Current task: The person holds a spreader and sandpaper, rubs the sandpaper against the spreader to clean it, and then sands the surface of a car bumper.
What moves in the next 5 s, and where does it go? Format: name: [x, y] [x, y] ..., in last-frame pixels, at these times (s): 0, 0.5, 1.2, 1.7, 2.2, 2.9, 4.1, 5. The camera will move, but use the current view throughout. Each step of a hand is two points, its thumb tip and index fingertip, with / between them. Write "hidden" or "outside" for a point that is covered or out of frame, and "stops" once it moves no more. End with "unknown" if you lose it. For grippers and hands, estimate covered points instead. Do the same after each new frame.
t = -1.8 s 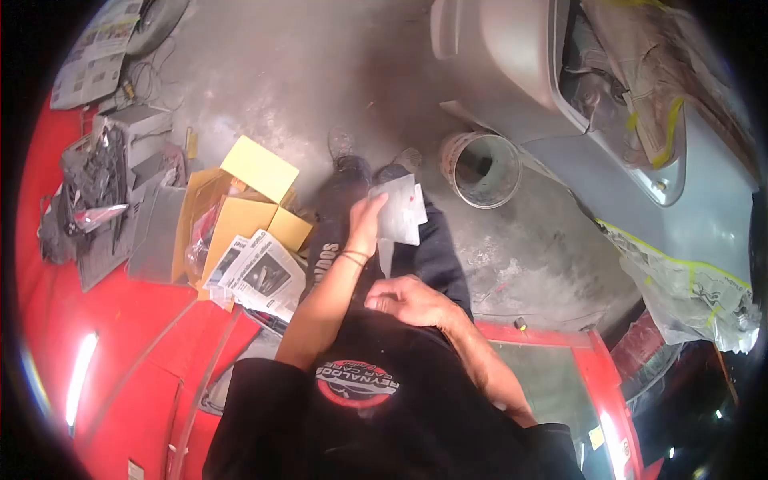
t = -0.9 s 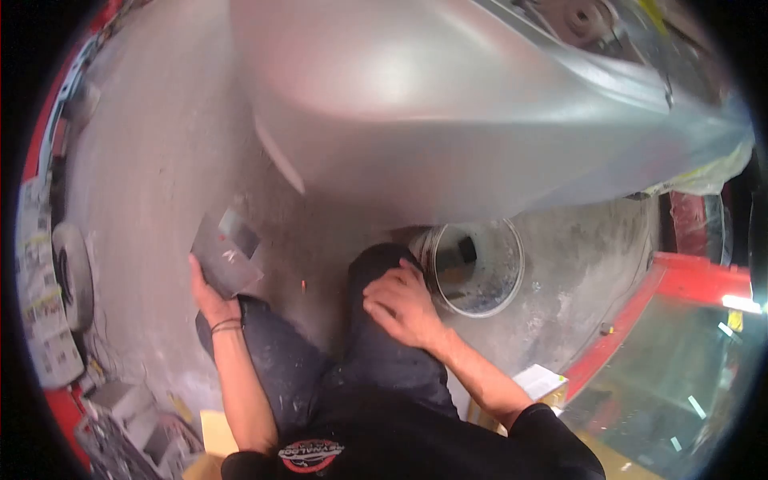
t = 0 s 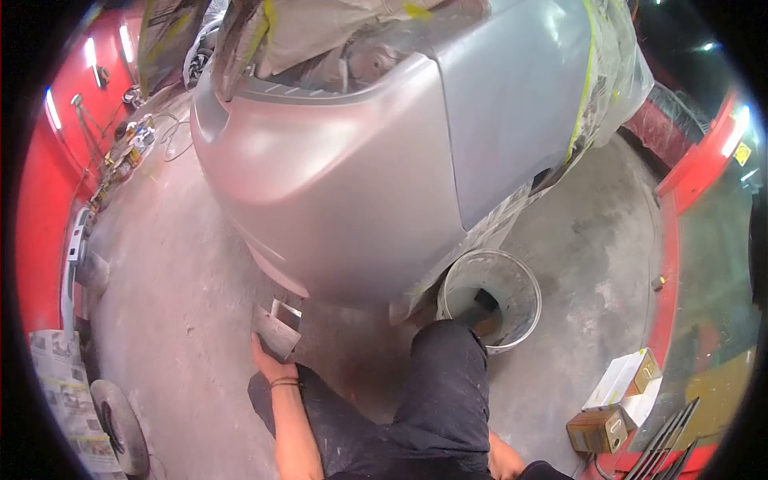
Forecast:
larger metal spreader: [275, 334] [299, 371] [299, 386] [292, 385] [308, 379] [282, 386] [314, 386] [310, 379]
smaller metal spreader: [286, 316] [315, 351] [309, 360] [302, 365] [322, 360] [311, 350] [332, 345] [389, 358]
left hand: [252, 334]/[262, 324] [271, 358]/[285, 351] [271, 382]/[281, 369] [270, 386]/[278, 372] [282, 377]/[294, 364] [255, 381]/[272, 370] [279, 383]/[296, 367] [289, 380]/[295, 363]
right hand: [467, 400]/[460, 406] [464, 402]/[453, 409] [440, 244]/[435, 213] [449, 200]/[458, 162] [454, 199]/[451, 165] [344, 347]/[341, 337] [337, 359]/[334, 343] [413, 336]/[382, 334]

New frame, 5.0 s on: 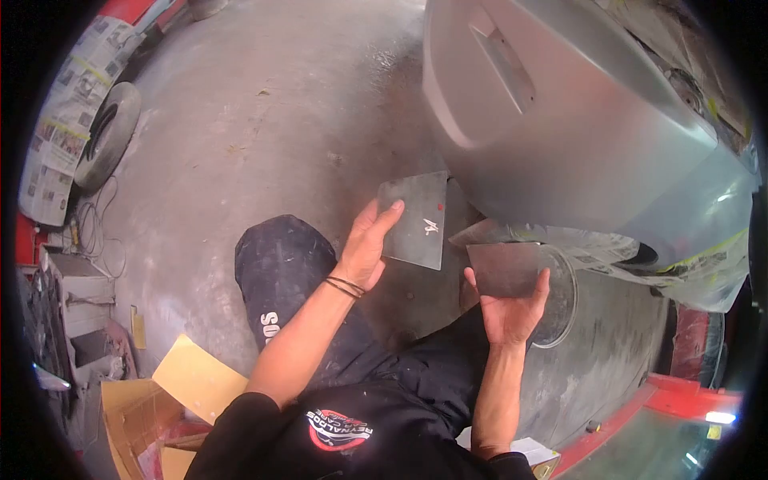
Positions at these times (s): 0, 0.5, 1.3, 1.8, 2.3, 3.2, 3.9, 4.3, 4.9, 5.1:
larger metal spreader: [413, 221] [438, 231] [432, 241] [443, 261] [439, 263] [437, 258] [432, 240] stops
smaller metal spreader: [504, 270] [477, 265] [508, 271] [506, 264] [486, 255] [468, 259] [470, 273] [468, 281] [494, 267] [502, 262]
left hand: [398, 202]/[408, 193] [433, 220]/[433, 211] [425, 220]/[432, 207] [439, 237]/[449, 228] [440, 240]/[453, 231] [436, 244]/[440, 226] [423, 225]/[431, 213] [436, 238]/[437, 227] [435, 234]/[436, 222] [431, 230]/[434, 218]
right hand: [546, 272]/[519, 246] [464, 271]/[472, 251] [531, 277]/[516, 253] [494, 287]/[503, 262] [471, 286]/[478, 261] [459, 273]/[460, 253] [457, 303]/[458, 276] [443, 318]/[450, 286] [482, 297]/[480, 273] [488, 294]/[486, 271]

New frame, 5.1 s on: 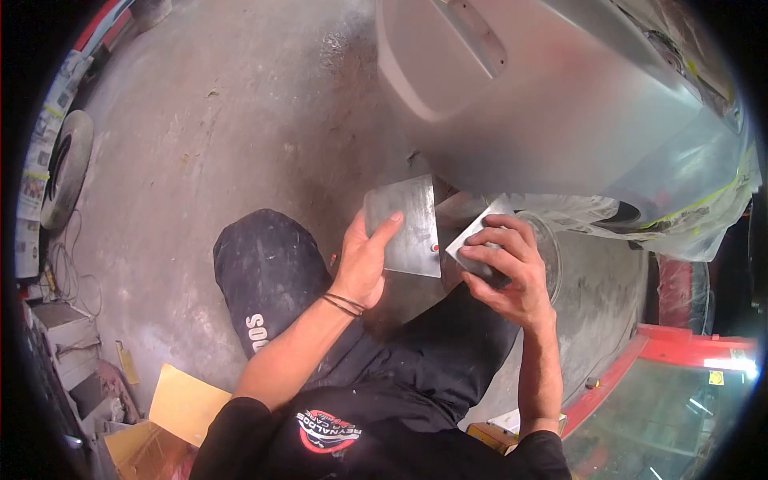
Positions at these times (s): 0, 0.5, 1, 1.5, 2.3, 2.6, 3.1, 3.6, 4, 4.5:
larger metal spreader: [403, 227] [407, 230] [410, 231] [383, 207] [391, 212] [392, 217] [391, 221] [397, 227] [398, 220] [392, 207]
smaller metal spreader: [484, 241] [467, 255] [484, 248] [456, 270] [443, 264] [434, 266] [491, 236] [468, 246] [490, 252] [457, 262]
left hand: [400, 215]/[401, 201] [403, 222]/[401, 204] [410, 223]/[410, 206] [380, 204]/[376, 187] [389, 213]/[384, 195] [386, 208]/[386, 194] [393, 215]/[390, 194] [400, 224]/[389, 197] [394, 218]/[388, 194] [386, 207]/[376, 182]
right hand: [472, 277]/[467, 253] [457, 293]/[448, 272] [469, 280]/[464, 256] [436, 309]/[433, 287] [429, 293]/[420, 270] [429, 309]/[429, 278] [473, 272]/[470, 253] [448, 289]/[443, 271] [461, 286]/[459, 263] [433, 300]/[429, 276]

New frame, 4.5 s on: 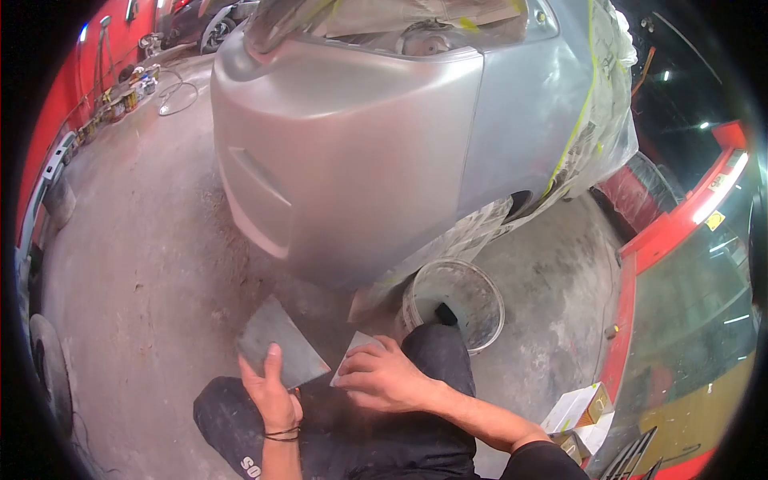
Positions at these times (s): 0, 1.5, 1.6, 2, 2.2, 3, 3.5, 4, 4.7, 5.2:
larger metal spreader: [282, 346] [303, 359] [306, 363] [263, 350] [286, 356] [290, 354] [307, 359] [282, 352] [295, 354] [296, 353]
smaller metal spreader: [356, 359] [362, 339] [356, 338] [334, 371] [321, 378] [339, 356] [347, 340] [347, 367] [342, 354] [358, 339]
left hand: [275, 350]/[262, 333] [298, 358]/[292, 338] [305, 362]/[298, 342] [262, 350]/[257, 334] [275, 352]/[275, 335] [286, 352]/[280, 335] [303, 357]/[295, 340] [278, 349]/[270, 336] [289, 351]/[282, 335] [293, 351]/[286, 334]
right hand: [356, 396]/[339, 382] [368, 361]/[351, 345] [365, 359]/[348, 341] [344, 404]/[327, 388] [335, 409]/[319, 386] [351, 384]/[331, 372] [357, 357]/[342, 344] [354, 397]/[338, 384] [354, 379]/[335, 368] [362, 362]/[346, 347]

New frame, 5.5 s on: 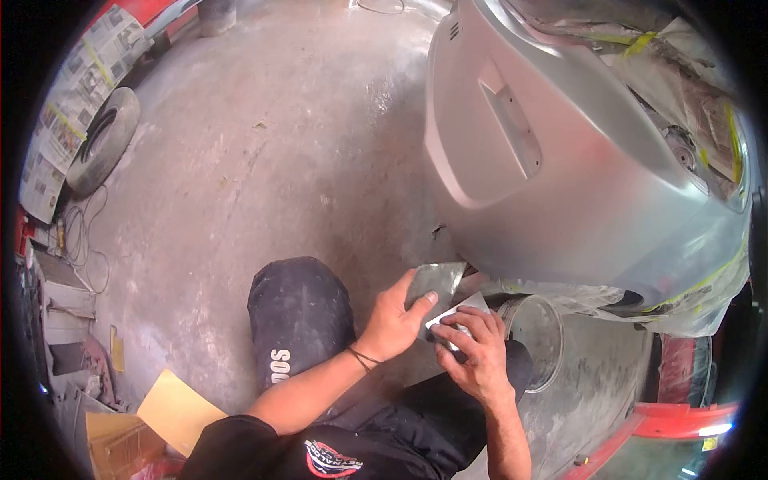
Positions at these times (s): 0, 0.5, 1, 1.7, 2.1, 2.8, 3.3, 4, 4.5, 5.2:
larger metal spreader: [433, 293] [411, 268] [406, 265] [417, 293] [416, 287] [422, 298] [419, 287] [427, 293] [440, 239] [392, 269]
smaller metal spreader: [460, 322] [485, 323] [477, 353] [456, 316] [449, 338] [475, 318] [449, 330] [474, 301] [501, 331] [492, 311]
left hand: [433, 295]/[426, 272] [405, 261]/[410, 245] [404, 264]/[400, 244] [419, 291]/[420, 271] [417, 282]/[414, 265] [425, 293]/[423, 273] [418, 286]/[415, 266] [429, 297]/[425, 272] [444, 246]/[428, 212] [390, 265]/[388, 256]
right hand: [446, 348]/[442, 328] [468, 351]/[473, 321] [461, 373]/[448, 357] [446, 339]/[443, 321] [436, 368]/[437, 345] [464, 346]/[461, 331] [440, 361]/[443, 339] [448, 331]/[452, 309] [485, 357]/[497, 334] [470, 341]/[480, 317]

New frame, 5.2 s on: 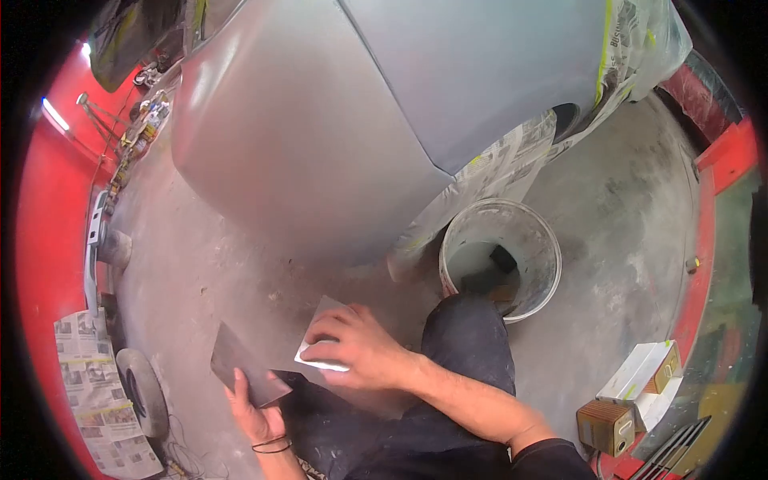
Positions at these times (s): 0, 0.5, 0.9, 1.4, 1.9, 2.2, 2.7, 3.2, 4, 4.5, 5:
larger metal spreader: [245, 367] [264, 354] [270, 329] [257, 353] [266, 370] [255, 380] [233, 375] [108, 156] [312, 376] stops
smaller metal spreader: [328, 335] [318, 354] [312, 371] [328, 330] [306, 361] [313, 363] [309, 379] [412, 297] [316, 83] [310, 88] [305, 93]
left hand: [234, 371]/[239, 360] [263, 364]/[255, 351] [264, 341]/[265, 323] [256, 354]/[252, 337] [264, 371]/[258, 353] [248, 378]/[246, 358] [227, 377]/[217, 354] [82, 174]/[104, 155] [305, 375]/[307, 365] stops
right hand: [327, 375]/[307, 358] [318, 392]/[303, 378] [324, 407]/[299, 395] [342, 359]/[321, 351] [327, 393]/[304, 389] [333, 395]/[310, 389] [328, 416]/[300, 410] [402, 316]/[395, 285] [349, 126]/[355, 19] unknown

